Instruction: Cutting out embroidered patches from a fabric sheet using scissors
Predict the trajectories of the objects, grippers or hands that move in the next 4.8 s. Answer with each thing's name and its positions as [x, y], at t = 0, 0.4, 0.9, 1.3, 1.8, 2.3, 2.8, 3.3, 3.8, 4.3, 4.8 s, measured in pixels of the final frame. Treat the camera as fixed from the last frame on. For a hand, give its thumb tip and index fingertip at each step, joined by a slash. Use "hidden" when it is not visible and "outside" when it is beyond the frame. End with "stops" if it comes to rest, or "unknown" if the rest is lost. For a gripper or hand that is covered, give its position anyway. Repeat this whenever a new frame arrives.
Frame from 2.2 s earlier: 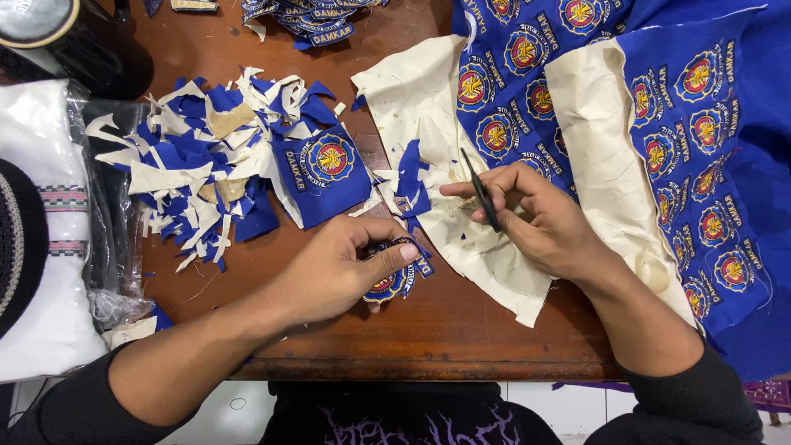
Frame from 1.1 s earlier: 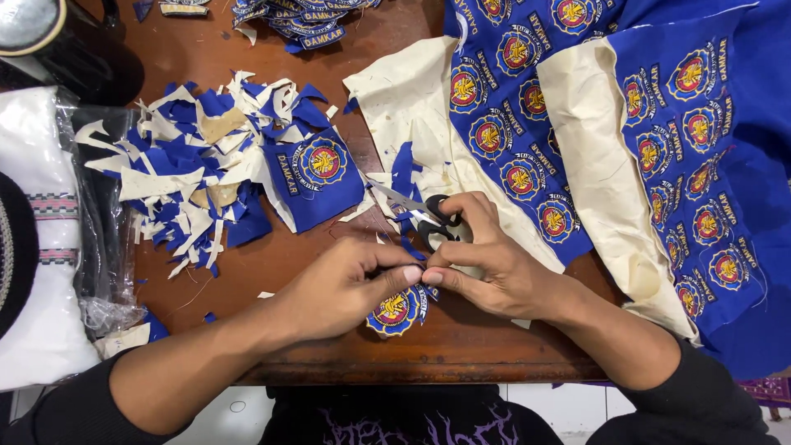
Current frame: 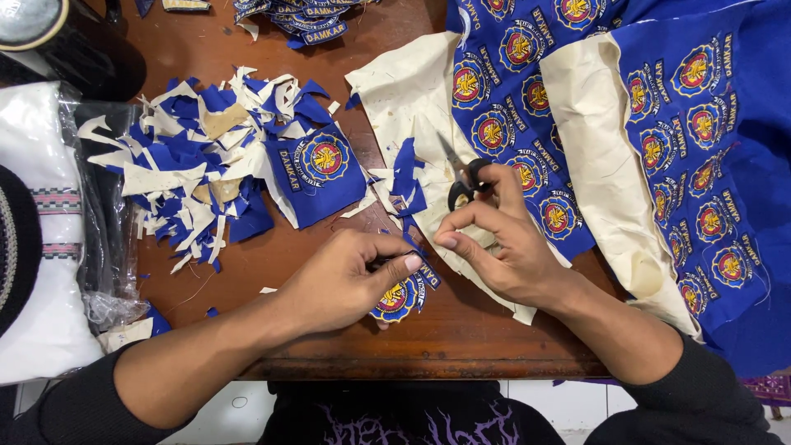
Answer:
black-handled scissors: [461, 172] [445, 187] [450, 185] [454, 181] [457, 157] [479, 183] [448, 182] [473, 184] [482, 188] [488, 229] [475, 248]
cut-out embroidered DAMKAR patch: [399, 292] [398, 285] [403, 282] [402, 284] [398, 282] [395, 276] [396, 272] [393, 280] [393, 281] [395, 289] [399, 298]
left hand: [415, 263]/[425, 277] [418, 247]/[428, 255] [417, 255]/[424, 238] [413, 254]/[430, 254] [413, 248]/[430, 230] [414, 247]/[426, 225] [411, 242]/[427, 221] [413, 250]/[428, 228] [412, 250]/[423, 223] [417, 258]/[430, 228] [420, 269]/[434, 239]
right hand: [449, 235]/[446, 234] [439, 248]/[438, 242] [439, 242]/[440, 238] [441, 240]/[442, 234] [475, 216]/[458, 218] [507, 198]/[500, 130] [454, 220]/[450, 222] [493, 185]/[514, 154] [502, 221]/[497, 159] [509, 240]/[482, 210] [499, 259]/[471, 230]

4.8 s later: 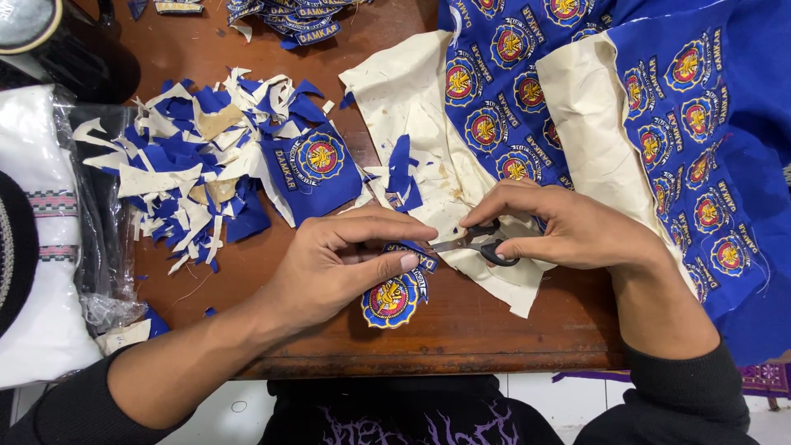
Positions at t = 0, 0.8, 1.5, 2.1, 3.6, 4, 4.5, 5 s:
black-handled scissors: [470, 242] [466, 250] [459, 239] [453, 249] [449, 224] [445, 221] [436, 220] [439, 219]
cut-out embroidered DAMKAR patch: [394, 292] [395, 301] [394, 292] [394, 308] [384, 262] [383, 253] stops
left hand: [415, 263]/[429, 233] [420, 274]/[437, 246] [420, 266]/[405, 181] [423, 286]/[419, 198] [393, 230]/[384, 176] [386, 224]/[374, 165] stops
right hand: [494, 252]/[466, 225] [489, 255]/[460, 235] [488, 254]/[461, 218] [476, 257]/[450, 232] [470, 250]/[455, 202] [461, 242]/[458, 199] [454, 235]/[453, 205] [456, 238]/[452, 205]

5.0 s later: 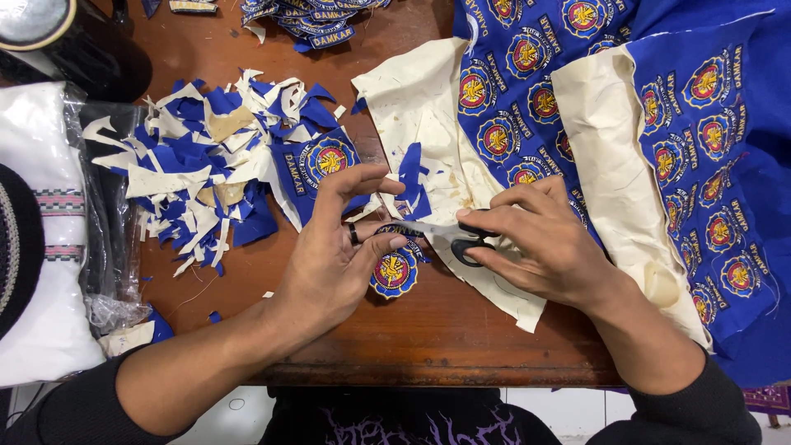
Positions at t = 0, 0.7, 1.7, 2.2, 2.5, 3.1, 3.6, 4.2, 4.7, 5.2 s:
black-handled scissors: [450, 231] [456, 164] [446, 192] [484, 151] [461, 185] [459, 223] [457, 227] [455, 238] [461, 239] [467, 230]
cut-out embroidered DAMKAR patch: [394, 265] [392, 258] [431, 254] [447, 217] [433, 215] [440, 268] [443, 277] [439, 282] [438, 279] [432, 262]
left hand: [395, 236]/[382, 174] [389, 220]/[384, 175] [417, 234]/[420, 227] [431, 211]/[431, 218] [420, 205]/[422, 210] [433, 255]/[433, 259] [433, 269]/[425, 261] [434, 267]/[422, 232] [431, 276]/[441, 255] [425, 268]/[431, 257]
right hand: [467, 251]/[464, 218] [479, 235]/[471, 229] [457, 245]/[464, 243] [471, 186]/[472, 177] [442, 211]/[452, 201] [443, 254]/[458, 244] [441, 262]/[456, 248] [441, 269]/[464, 259] [452, 263]/[463, 259] [469, 262]/[480, 260]

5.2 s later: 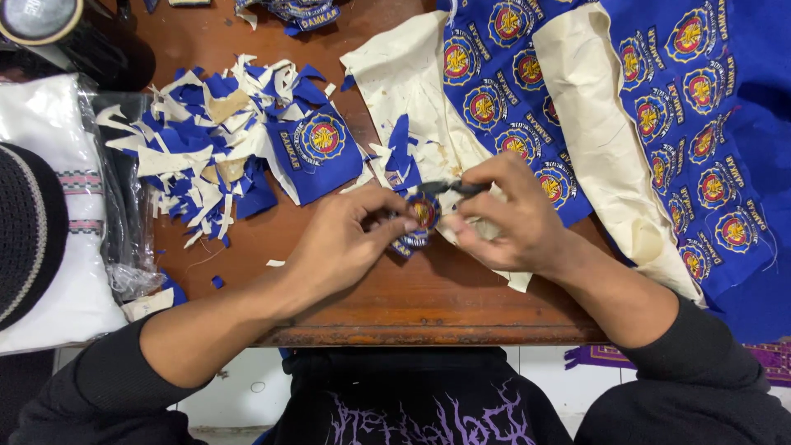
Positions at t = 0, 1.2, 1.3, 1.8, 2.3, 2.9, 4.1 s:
black-handled scissors: [447, 187] [441, 191] [444, 192] [443, 194] [469, 170] [446, 220] [438, 226]
cut-out embroidered DAMKAR patch: [417, 220] [400, 205] stops
left hand: [410, 226]/[416, 216] [393, 203]/[389, 207] [391, 200]/[387, 206] [394, 203]/[387, 202] [392, 201]/[387, 199] [395, 197]/[387, 196] [394, 193]/[386, 199]
right hand: [450, 217]/[462, 216] [447, 201]/[466, 181] [449, 204]/[468, 185] [453, 208]/[462, 189] [489, 184]/[501, 164] [449, 247]/[496, 226] [442, 251]/[484, 237]

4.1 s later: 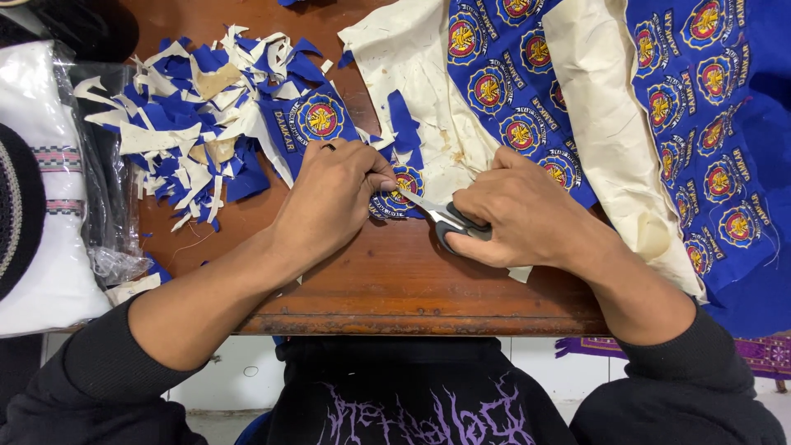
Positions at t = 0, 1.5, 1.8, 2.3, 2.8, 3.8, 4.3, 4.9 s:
black-handled scissors: [439, 214] [454, 193] [461, 157] [442, 179] stops
cut-out embroidered DAMKAR patch: [399, 192] [395, 194] [401, 197] [402, 174] [407, 177] [411, 186] [403, 189] [401, 194]
left hand: [393, 178]/[385, 184] [378, 150]/[351, 173] [406, 196]/[406, 168] [375, 149]/[381, 135] [384, 157]/[395, 149] [390, 170]/[402, 158] [384, 161]/[396, 155] [383, 164]/[395, 160]
right hand: [442, 240]/[485, 226] [448, 210]/[504, 211] [452, 184]/[496, 192] [444, 202]/[498, 203] [446, 201]/[502, 202] [449, 204]/[502, 200] stops

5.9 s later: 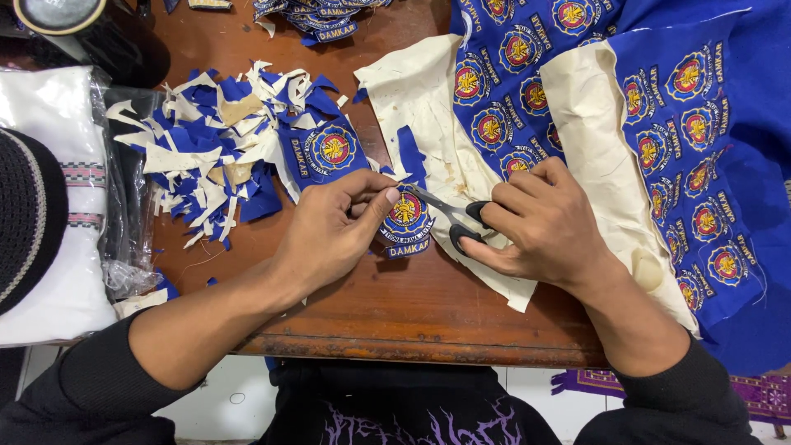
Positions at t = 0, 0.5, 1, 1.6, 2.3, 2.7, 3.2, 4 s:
black-handled scissors: [450, 211] [451, 210] [452, 208] [480, 187] [451, 180] stops
cut-out embroidered DAMKAR patch: [405, 219] [405, 219] [405, 219] [410, 223] [423, 234] [433, 229] [441, 225] [446, 240]
left hand: [389, 187]/[401, 190] [389, 190]/[402, 192] [386, 192]/[400, 195] [394, 195]/[408, 195] [405, 211]/[414, 209] [424, 218]/[431, 214] [434, 229]/[442, 227] [433, 233]/[436, 234]
right hand: [455, 227]/[503, 227] [455, 222]/[501, 222] [454, 216]/[503, 221] [473, 200]/[487, 198] [459, 208]/[456, 199] [442, 221]/[439, 215] [443, 215]/[444, 212] [444, 227]/[450, 228]

